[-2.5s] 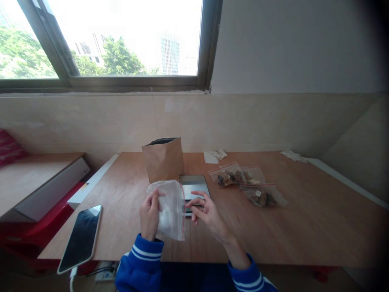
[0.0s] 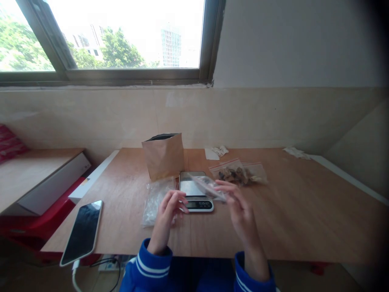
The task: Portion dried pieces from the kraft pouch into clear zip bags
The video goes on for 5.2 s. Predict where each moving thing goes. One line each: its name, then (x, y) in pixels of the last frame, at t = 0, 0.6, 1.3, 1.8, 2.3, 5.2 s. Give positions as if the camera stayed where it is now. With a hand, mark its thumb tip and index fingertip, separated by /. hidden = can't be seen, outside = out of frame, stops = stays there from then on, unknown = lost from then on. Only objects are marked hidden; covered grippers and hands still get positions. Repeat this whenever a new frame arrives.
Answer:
clear zip bag with red seal: (210, 189) (190, 206) (195, 204) (194, 205) (198, 205) (171, 197)
handful of dried brown pieces: hidden hidden hidden (192, 200) (191, 198) (173, 195)
left hand: (176, 192)/(183, 197) (185, 198)/(188, 203) (197, 198)/(196, 208) (183, 195)/(179, 207) unknown
right hand: (227, 194)/(217, 190) (190, 207)/(195, 216) (197, 203)/(193, 211) (207, 198)/(209, 210) (222, 200)/(209, 201) (171, 197)/(165, 191)

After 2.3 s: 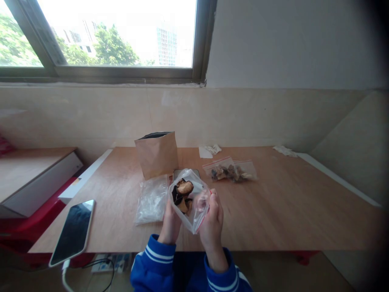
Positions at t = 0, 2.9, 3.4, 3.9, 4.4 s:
clear zip bag with red seal: (189, 201) (164, 196) (158, 191) stops
handful of dried brown pieces: (183, 195) (166, 193) (164, 183) (168, 120) (159, 131)
right hand: (212, 196)/(201, 197) (164, 195)/(158, 190) (163, 184)/(163, 179) (166, 122)/(171, 117) (159, 136)/(155, 131)

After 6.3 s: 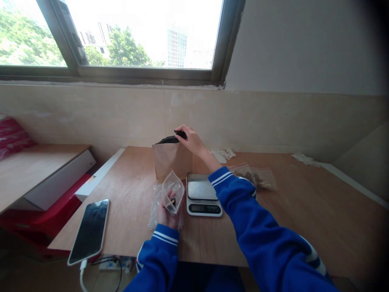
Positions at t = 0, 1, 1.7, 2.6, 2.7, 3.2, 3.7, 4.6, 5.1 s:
clear zip bag with red seal: (172, 193) (176, 188) (173, 193) (172, 188) (171, 187) (170, 188) (170, 189) (182, 211) (182, 194)
dark dried slice: (173, 201) (175, 194) (177, 196) (188, 160) (192, 142) (175, 137) hidden hidden hidden
left hand: (169, 195)/(171, 189) (171, 199)/(171, 186) (174, 198)/(170, 188) (170, 198)/(164, 186) (169, 198)/(164, 187) (169, 199)/(163, 187) (169, 199)/(162, 185) (163, 197)/(173, 196) (172, 189)/(174, 190)
right hand: (177, 136)/(175, 134) (180, 203)/(177, 201) (181, 209)/(171, 199) (187, 166)/(186, 152) (188, 150)/(189, 137) (174, 140)/(171, 132) (174, 139)/(173, 143) (187, 182)/(183, 190) (201, 170)/(192, 176)

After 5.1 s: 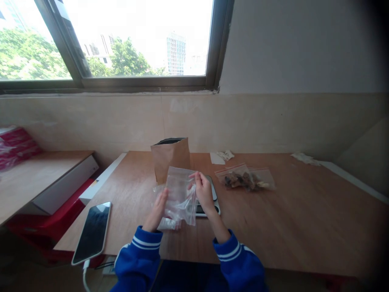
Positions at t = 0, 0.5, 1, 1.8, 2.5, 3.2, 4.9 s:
clear zip bag with red seal: (181, 195) (178, 192) (170, 203) (169, 202) (165, 204) (155, 206) (155, 206)
clear zip bag of dark dried pieces: (232, 178) (232, 178) (232, 177) (233, 178) (230, 187) (197, 207) (189, 197)
left hand: (170, 190)/(173, 192) (173, 197)/(172, 198) (163, 205)/(155, 198) (158, 195)/(157, 184) (173, 203)/(174, 197) (189, 199)/(191, 207) (177, 195)/(193, 195)
right hand: (197, 172)/(190, 178) (180, 203)/(184, 190) (226, 182)/(232, 173) (229, 185)/(233, 175) (241, 196)/(234, 186) (211, 212)/(197, 208) (203, 186)/(207, 199)

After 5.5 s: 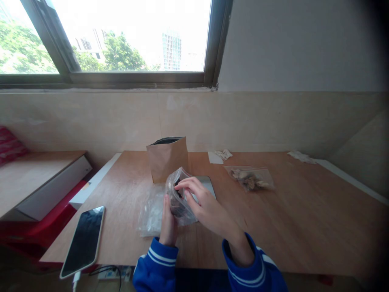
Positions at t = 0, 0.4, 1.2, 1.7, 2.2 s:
clear zip bag of dark dried pieces: (181, 197) (174, 196) (172, 196) (168, 200) (168, 199)
clump of dried brown pieces: (179, 189) (176, 188) (172, 190) (171, 188) (179, 168)
left hand: (167, 195)/(176, 190) (166, 193)/(170, 188) (163, 196)/(166, 193) (162, 196)/(168, 192) (161, 198)/(165, 194)
right hand: (188, 189)/(179, 192) (169, 192)/(168, 182) (166, 197)/(169, 188) (169, 194)/(162, 190) (179, 171)/(176, 164)

